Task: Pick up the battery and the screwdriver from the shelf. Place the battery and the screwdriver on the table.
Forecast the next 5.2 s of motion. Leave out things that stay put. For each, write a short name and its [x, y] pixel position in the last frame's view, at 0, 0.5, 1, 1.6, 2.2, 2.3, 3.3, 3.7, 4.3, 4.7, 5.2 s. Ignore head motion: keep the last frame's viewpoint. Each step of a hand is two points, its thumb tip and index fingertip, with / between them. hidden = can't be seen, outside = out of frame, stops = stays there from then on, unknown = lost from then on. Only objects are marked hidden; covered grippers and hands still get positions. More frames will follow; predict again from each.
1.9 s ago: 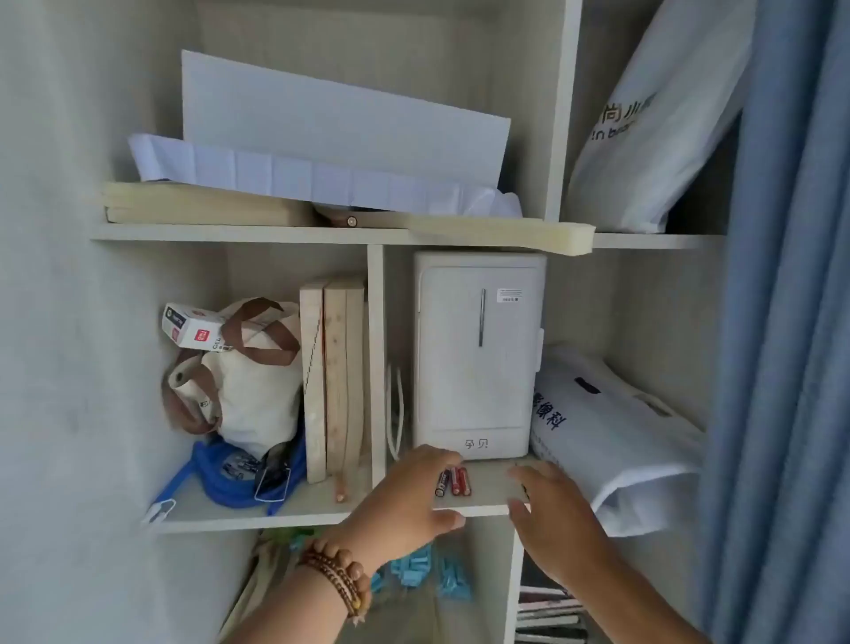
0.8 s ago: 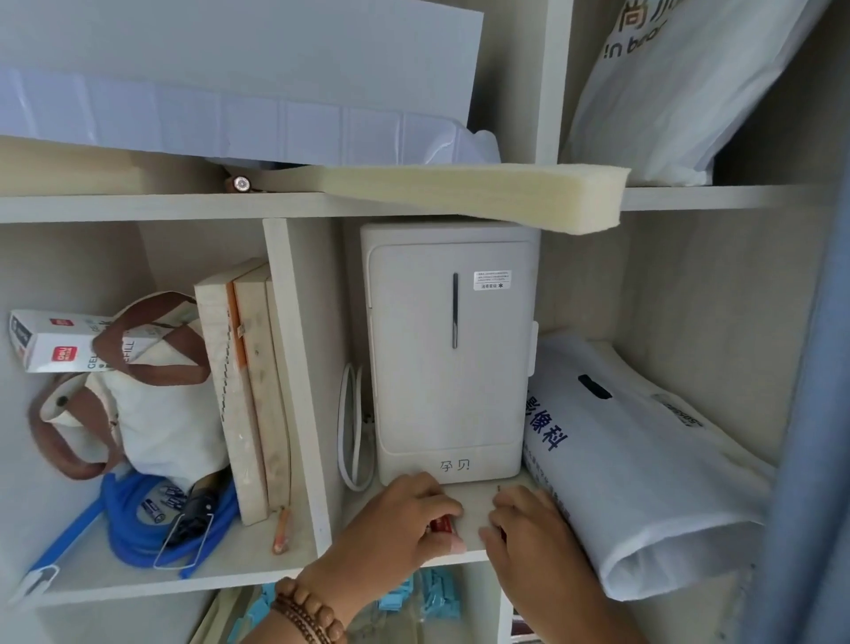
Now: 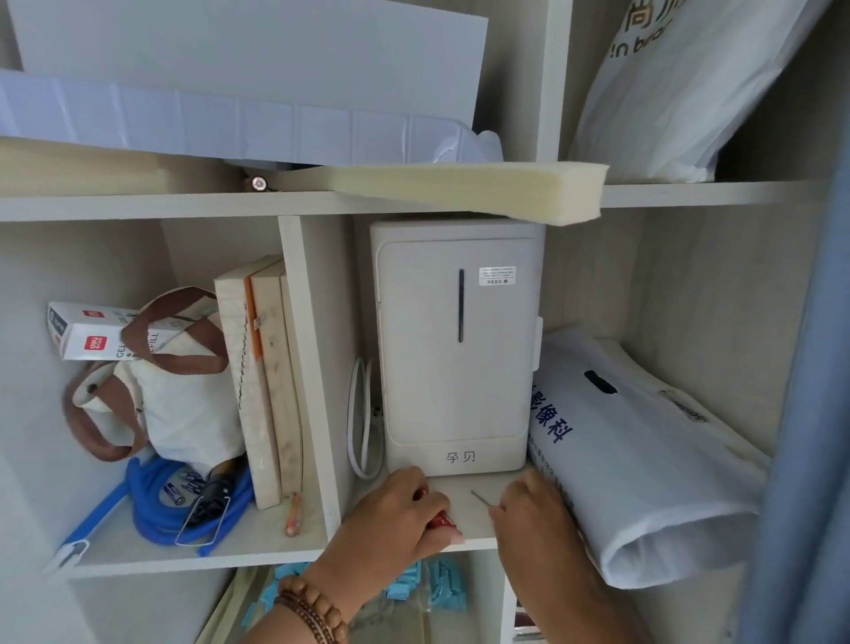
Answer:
bunch of red and blue batteries: [440, 520] [434, 510] [386, 509] outside hidden hidden hidden hidden hidden hidden hidden
small black screwdriver: [490, 506] [485, 500] [453, 509] outside hidden hidden hidden hidden hidden hidden hidden
left hand: [465, 533]/[447, 508] [460, 528]/[433, 507] [420, 519]/[402, 493] outside unknown
right hand: [497, 512]/[502, 523] [497, 545]/[501, 541] [434, 509]/[438, 514] outside unknown

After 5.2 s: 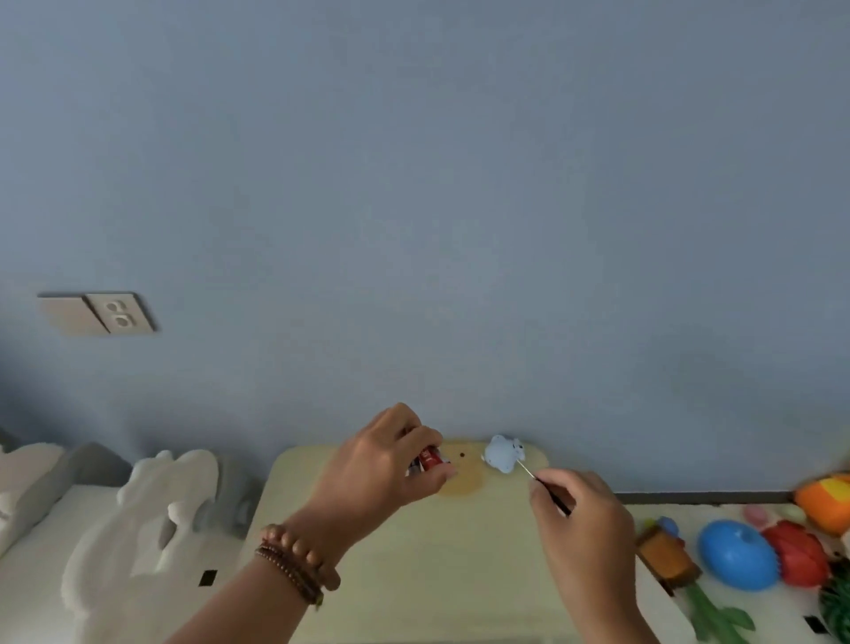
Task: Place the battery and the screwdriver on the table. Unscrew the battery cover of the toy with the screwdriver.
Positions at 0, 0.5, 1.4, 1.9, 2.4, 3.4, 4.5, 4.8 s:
bunch of red and blue batteries: [426, 459] [457, 534] [464, 553] [461, 556] [455, 553] [453, 548] [444, 547] hidden
small black screwdriver: [546, 490] [510, 530] [515, 545] [514, 546] [514, 546] [514, 547] [513, 553] [513, 553]
white animal-shaped toy: [503, 454] [503, 454] [503, 454] [503, 454] [503, 454] [503, 454] [509, 461] [488, 543]
white battery cover: hidden hidden hidden hidden hidden hidden [507, 460] [487, 540]
left hand: [454, 473]/[439, 449] [471, 538]/[460, 519] [477, 568]/[466, 542] [468, 569]/[466, 544] [468, 565]/[464, 538] [464, 562]/[467, 541] [455, 534]/[450, 492] [490, 568]/[488, 505]
right hand: [533, 490]/[531, 483] [508, 528]/[508, 527] [509, 560]/[515, 558] [509, 558]/[516, 558] [510, 557]/[516, 556] [499, 559]/[512, 555] [501, 481]/[508, 446] [483, 570]/[478, 516]

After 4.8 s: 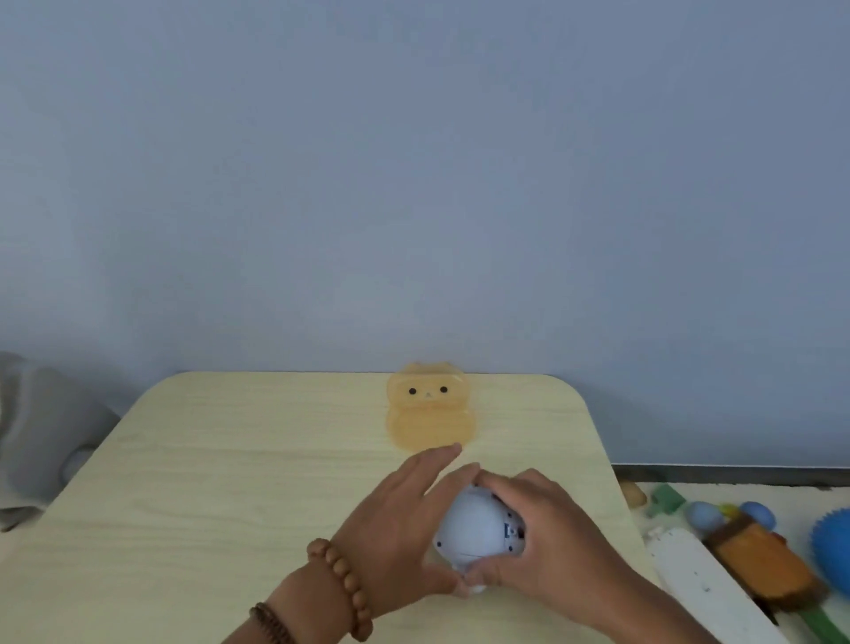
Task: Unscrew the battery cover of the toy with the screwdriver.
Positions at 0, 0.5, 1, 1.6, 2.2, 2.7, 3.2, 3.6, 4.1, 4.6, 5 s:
small black screwdriver: [527, 553] [527, 553] [527, 535] [546, 532] [539, 533] [530, 529] [522, 526] [529, 519] [525, 516] hidden hidden
white animal-shaped toy: [477, 531] [477, 545] [471, 543] [472, 540] [471, 542] [475, 542] [482, 547] [482, 546] [486, 548] stops
white battery cover: [473, 526] [473, 540] [469, 538] [469, 535] [467, 537] [472, 538] [478, 541] [479, 539] [482, 542] stops
left hand: [478, 584]/[479, 458] [474, 584]/[483, 481] [470, 582]/[480, 478] [471, 581]/[478, 476] [471, 579]/[478, 477] [476, 582]/[485, 479] [481, 588]/[488, 482] [481, 587]/[487, 485] [486, 589]/[493, 486] stops
right hand: [461, 588]/[459, 478] [520, 520]/[527, 457] [537, 561]/[540, 559] [567, 544]/[558, 548] [561, 545]/[551, 549] [515, 488]/[536, 503] [546, 522]/[532, 502] [538, 510]/[536, 494] [529, 507]/[547, 507] [514, 508]/[557, 517] [521, 507]/[555, 513]

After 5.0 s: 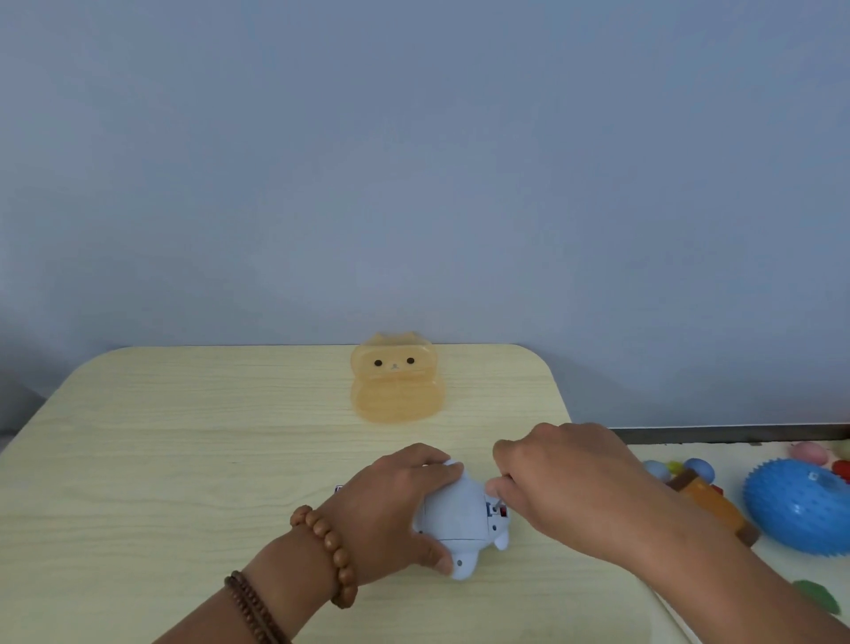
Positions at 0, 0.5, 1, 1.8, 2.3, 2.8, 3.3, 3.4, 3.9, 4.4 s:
white battery cover: [456, 511] [456, 511] [446, 506] [447, 505] [446, 506] [458, 493] [460, 496] [460, 497] [463, 500] [334, 421]
left hand: [460, 556]/[468, 455] [460, 557]/[468, 456] [452, 548]/[458, 449] [451, 550]/[459, 449] [447, 549]/[459, 447] [490, 505]/[472, 463] [500, 486]/[470, 466] [496, 485]/[468, 468] [490, 522]/[473, 478] [361, 416]/[316, 416]
right hand: [491, 473]/[524, 477] [504, 481]/[506, 490] [513, 461]/[555, 492] [509, 490]/[534, 488] [466, 562]/[468, 457] [473, 544]/[458, 487] [473, 543]/[455, 487] [470, 541]/[452, 489] [468, 543]/[464, 494] [464, 546]/[462, 475]

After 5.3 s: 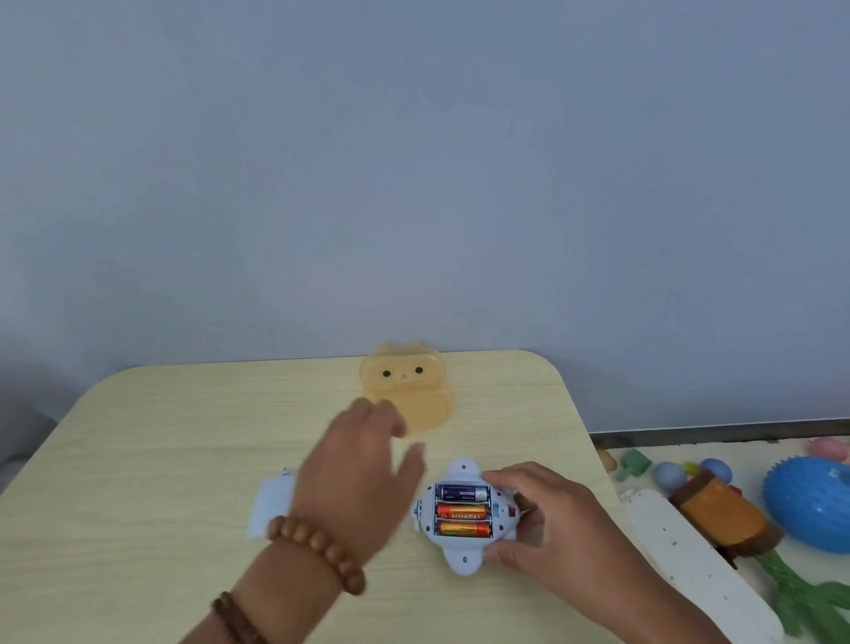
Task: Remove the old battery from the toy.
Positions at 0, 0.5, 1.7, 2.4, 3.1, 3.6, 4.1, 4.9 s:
dark blue battery: [462, 493] hidden hidden [410, 412] hidden hidden [373, 413] [373, 413]
left hand: [423, 441]/[406, 430] [491, 477]/[469, 461] [488, 478]/[481, 488] [416, 392]/[403, 375] [398, 396]/[386, 395] [371, 396]/[365, 398] [477, 460]/[457, 451] [483, 555]/[471, 457]
right hand: [487, 552]/[477, 482] [495, 548]/[477, 484] [484, 552]/[480, 489] [483, 547]/[482, 482] [484, 546]/[481, 474] [484, 546]/[480, 475] [485, 545]/[477, 475] [447, 486]/[458, 467]

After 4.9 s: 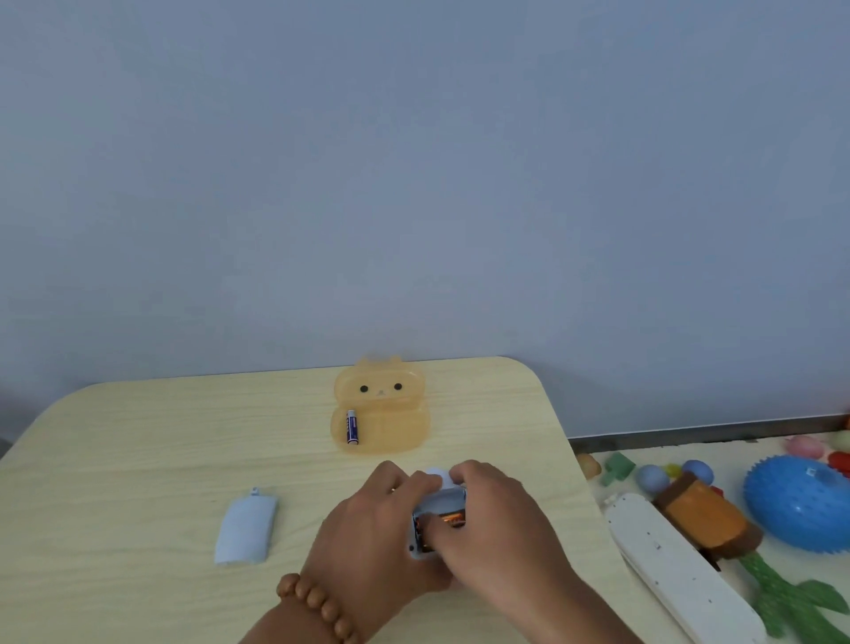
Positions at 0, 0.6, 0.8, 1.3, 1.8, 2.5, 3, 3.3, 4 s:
orange battery: [452, 518] [444, 523] [441, 524] [435, 527] [437, 504] [381, 408] [355, 425] stops
left hand: [458, 576]/[447, 472] [456, 587]/[455, 486] [458, 587]/[457, 486] [456, 581]/[452, 478] [456, 573]/[451, 478] [455, 556]/[444, 460] [455, 553]/[441, 461] [450, 552]/[440, 459] [459, 536]/[439, 475]
right hand: [421, 504]/[434, 482] [405, 511]/[428, 492] [403, 508]/[427, 497] [426, 524]/[434, 473] [440, 517]/[445, 510] [381, 418]/[381, 408] [346, 421]/[375, 415] [384, 388]/[380, 400] [460, 552]/[441, 495]

